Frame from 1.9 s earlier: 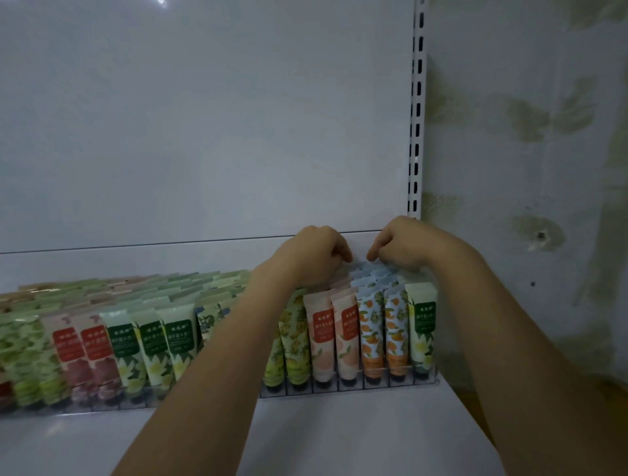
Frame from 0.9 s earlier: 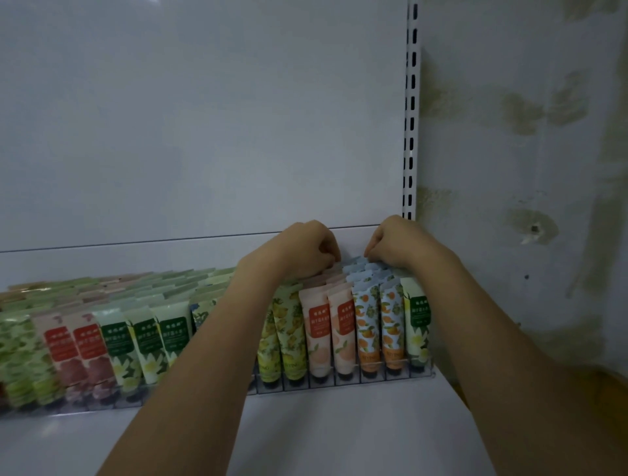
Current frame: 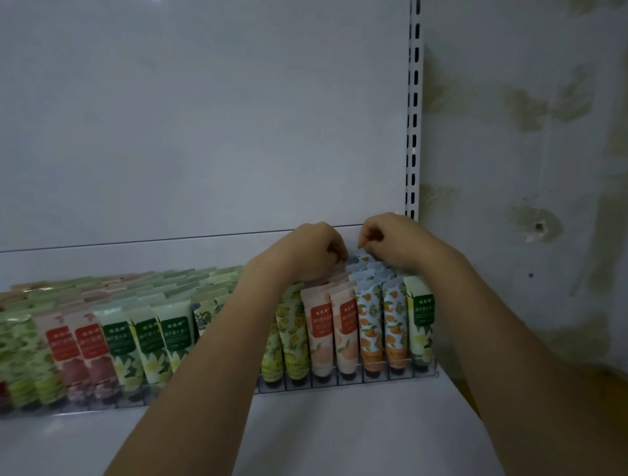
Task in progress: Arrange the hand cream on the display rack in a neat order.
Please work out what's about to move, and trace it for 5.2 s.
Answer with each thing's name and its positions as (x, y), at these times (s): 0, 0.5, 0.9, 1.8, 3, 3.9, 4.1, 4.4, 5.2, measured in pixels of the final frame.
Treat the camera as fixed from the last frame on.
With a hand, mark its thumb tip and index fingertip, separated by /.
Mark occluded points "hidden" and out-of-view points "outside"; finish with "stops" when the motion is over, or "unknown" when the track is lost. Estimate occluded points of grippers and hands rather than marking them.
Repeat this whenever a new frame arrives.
left hand: (333, 249)/(347, 253) (336, 249)/(348, 254) (336, 247)/(348, 252) (391, 270)/(397, 270) (379, 250)/(383, 251) (373, 243)/(376, 244) (372, 248)/(375, 247) (366, 250)/(376, 252) (361, 249)/(370, 247)
right hand: (367, 243)/(356, 246) (376, 249)/(361, 252) (371, 235)/(364, 240) (420, 277)/(408, 275) (404, 252)/(395, 249) (398, 233)/(386, 232) (397, 246)/(384, 246) (400, 248)/(384, 248) (393, 250)/(384, 250)

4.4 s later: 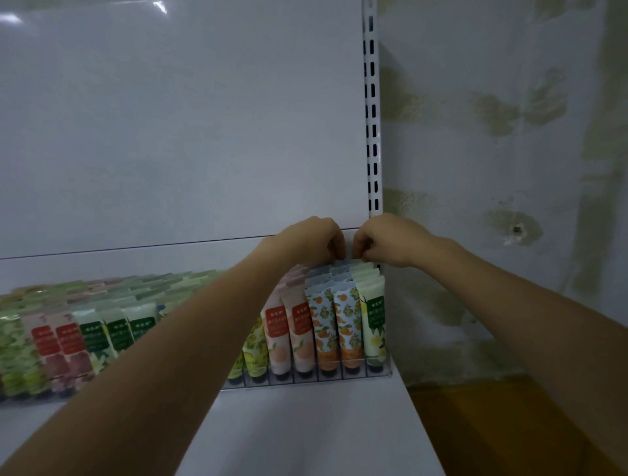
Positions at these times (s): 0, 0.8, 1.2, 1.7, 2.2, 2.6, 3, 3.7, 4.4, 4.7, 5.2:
left hand: (332, 256)/(343, 257) (326, 254)/(337, 252) (313, 254)/(322, 255) (316, 256)/(322, 258) (300, 253)/(307, 254) (296, 263)/(303, 267) (302, 269)/(307, 272) (302, 256)/(313, 259) (315, 280)/(319, 282) (313, 281)/(320, 284) (288, 276)/(296, 277)
right hand: (364, 253)/(351, 254) (358, 255)/(351, 256) (350, 247)/(329, 254) (350, 248)/(328, 254) (344, 239)/(321, 246) (332, 252)/(315, 261) (325, 254)/(308, 260) (342, 248)/(324, 251) (332, 278)/(330, 281) (332, 281)/(330, 283) (300, 271)/(294, 271)

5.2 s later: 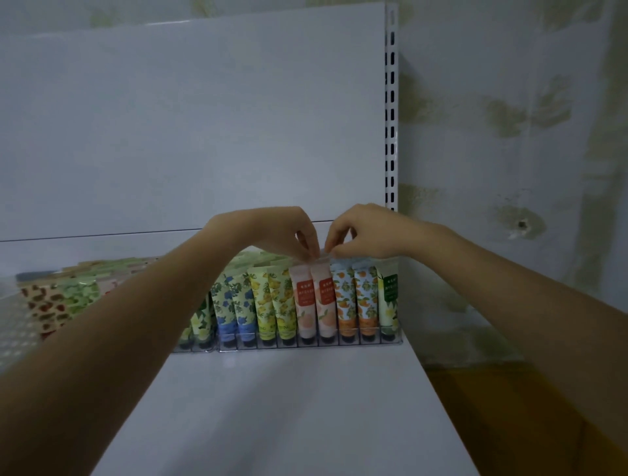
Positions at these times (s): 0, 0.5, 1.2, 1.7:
left hand: (316, 255)/(322, 257) (301, 263)/(310, 264) (280, 259)/(291, 259) (239, 264)/(246, 265)
right hand: (327, 250)/(321, 250) (317, 259)/(316, 261) (300, 259)/(296, 261) (260, 255)/(256, 257)

